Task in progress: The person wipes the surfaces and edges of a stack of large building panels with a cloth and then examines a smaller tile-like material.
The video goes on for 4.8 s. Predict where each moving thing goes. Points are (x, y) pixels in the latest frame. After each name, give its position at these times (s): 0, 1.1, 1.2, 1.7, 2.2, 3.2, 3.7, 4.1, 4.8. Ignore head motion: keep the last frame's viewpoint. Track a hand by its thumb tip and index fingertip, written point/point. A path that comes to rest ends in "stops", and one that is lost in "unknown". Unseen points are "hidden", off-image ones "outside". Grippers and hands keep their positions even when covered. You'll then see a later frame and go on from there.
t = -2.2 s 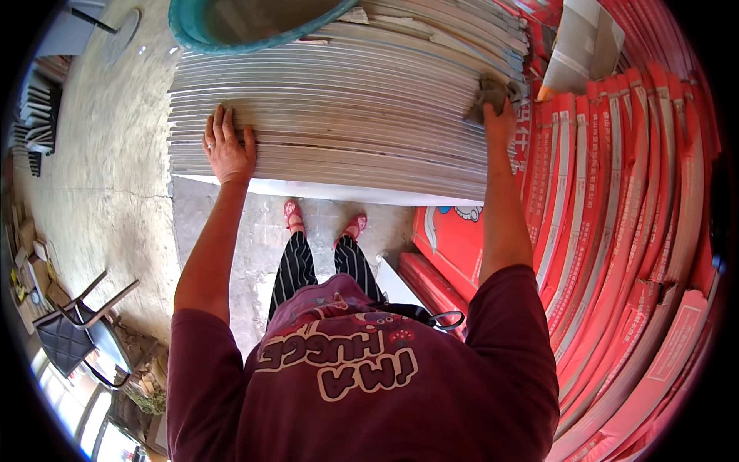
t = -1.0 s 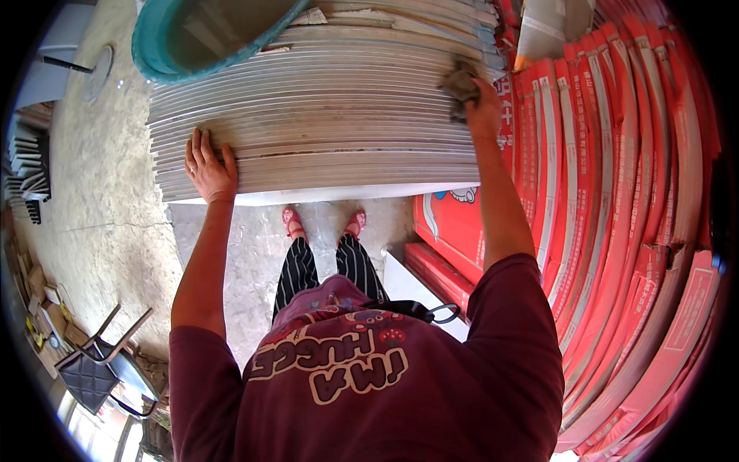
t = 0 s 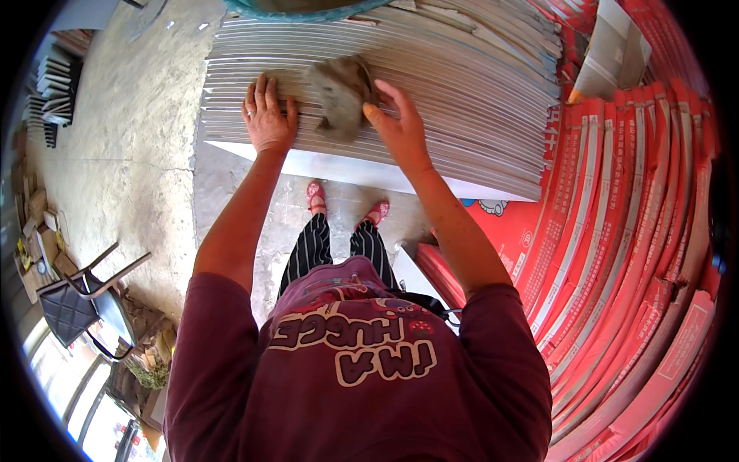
gray-brown cleaning cloth: (341, 95) (336, 75) (332, 74) (233, 30) (233, 76) (359, 134) (359, 134) (302, 123) (479, 132)
left hand: (290, 98)/(273, 78) (334, 105)/(344, 80) (325, 102)/(337, 79) (230, 46)/(223, 27) (213, 100)/(216, 88) (276, 95)/(260, 78) (278, 92)/(256, 77) (278, 92)/(255, 77) (272, 91)/(251, 75)
right hand: (367, 111)/(377, 85) (413, 118)/(424, 97) (412, 119)/(424, 97) unknown

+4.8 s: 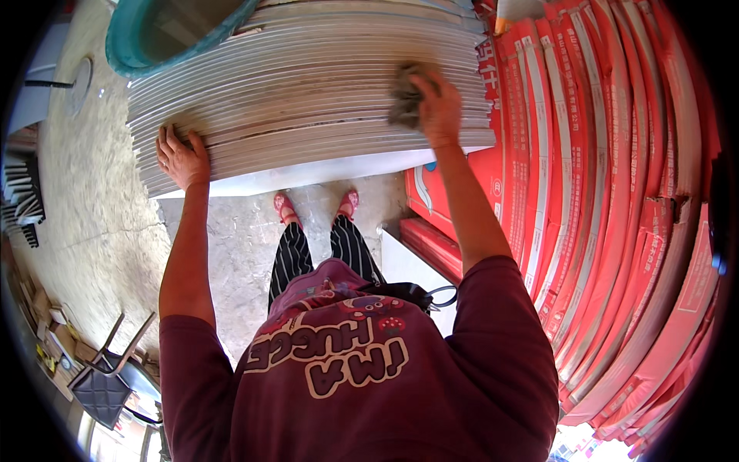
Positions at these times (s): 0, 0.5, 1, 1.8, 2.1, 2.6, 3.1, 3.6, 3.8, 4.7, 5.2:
gray-brown cleaning cloth: (408, 95) (475, 123) (465, 81) (392, 41) (462, 81) (423, 116) (237, 113) (237, 110) (237, 110) (154, 82) (150, 100)
right hand: (428, 101)/(418, 79) (484, 130)/(500, 117) (475, 75)/(489, 63) (407, 45)/(394, 30) (474, 92)/(472, 70) (426, 132)/(423, 109) (263, 108)/(263, 76) (300, 123)/(304, 95) stops

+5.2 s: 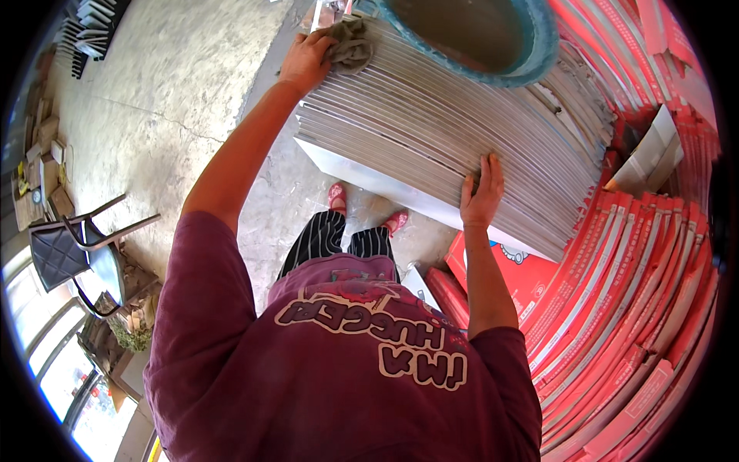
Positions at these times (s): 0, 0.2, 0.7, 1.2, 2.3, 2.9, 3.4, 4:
gray-brown cleaning cloth: (348, 46) (331, 75) (363, 126) (418, 169) (499, 203) (563, 232) (578, 184) (568, 165)
left hand: (324, 59)/(335, 41) (308, 97)/(320, 77) (354, 158)/(358, 136) (385, 149)/(378, 122) unknown
right hand: (472, 175)/(485, 158) (471, 176)/(486, 158) (470, 173)/(484, 156) (467, 171)/(483, 154) (505, 215)/(512, 200) (576, 238)/(584, 236) (587, 196)/(599, 189) (559, 176)/(579, 165)

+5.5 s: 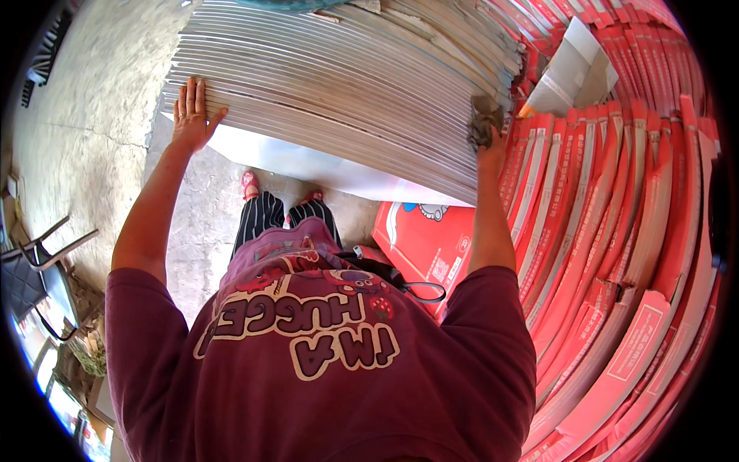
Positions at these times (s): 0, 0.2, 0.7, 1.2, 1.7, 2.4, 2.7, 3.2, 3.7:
gray-brown cleaning cloth: (484, 121) (479, 136) (462, 163) (366, 115) (435, 105) (332, 48) (374, 58) (490, 130) (478, 142)
right hand: (486, 145)/(492, 124) (479, 165)/(486, 143) (452, 184)/(465, 166) (392, 130)/(392, 103) (435, 123)/(459, 111) (332, 71)/(327, 43) (391, 69)/(390, 45) (492, 139)/(504, 131) (477, 161)/(486, 144)

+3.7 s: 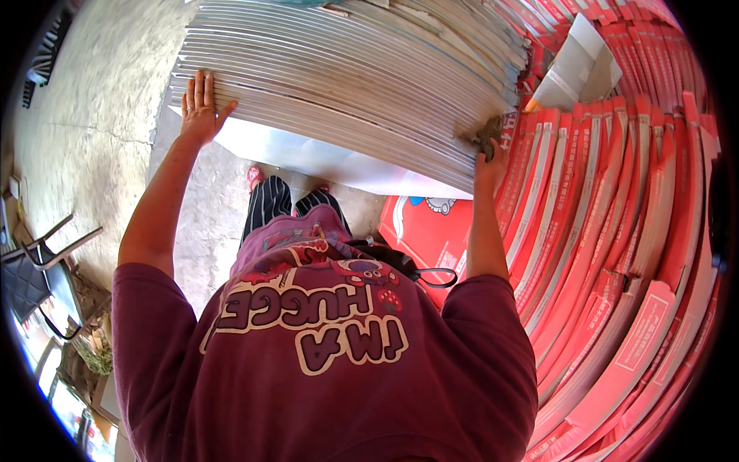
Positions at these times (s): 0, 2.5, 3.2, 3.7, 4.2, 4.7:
gray-brown cleaning cloth: (486, 136) (307, 72) (270, 26) (222, 5) (204, 47) (216, 88)
right hand: (485, 155)/(493, 139) (369, 103)/(389, 87) stops

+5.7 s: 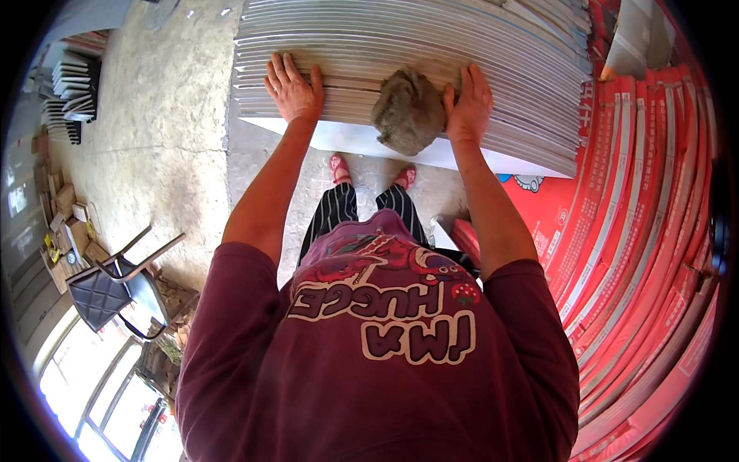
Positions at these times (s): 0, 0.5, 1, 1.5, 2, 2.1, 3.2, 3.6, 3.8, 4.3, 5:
gray-brown cleaning cloth: (408, 111) (397, 104) (465, 112) (561, 157) (416, 84) (385, 70) (550, 110) (373, 104) (357, 81) (363, 72) (363, 72)
right hand: (449, 87)/(466, 69) (394, 132)/(408, 96) (472, 143)/(475, 120) (560, 163)/(572, 153) (428, 120)/(418, 99) (410, 104)/(396, 88) (546, 123)/(555, 106) (391, 118)/(377, 93) (369, 99)/(367, 59) (445, 97)/(462, 73) (449, 95)/(461, 73)

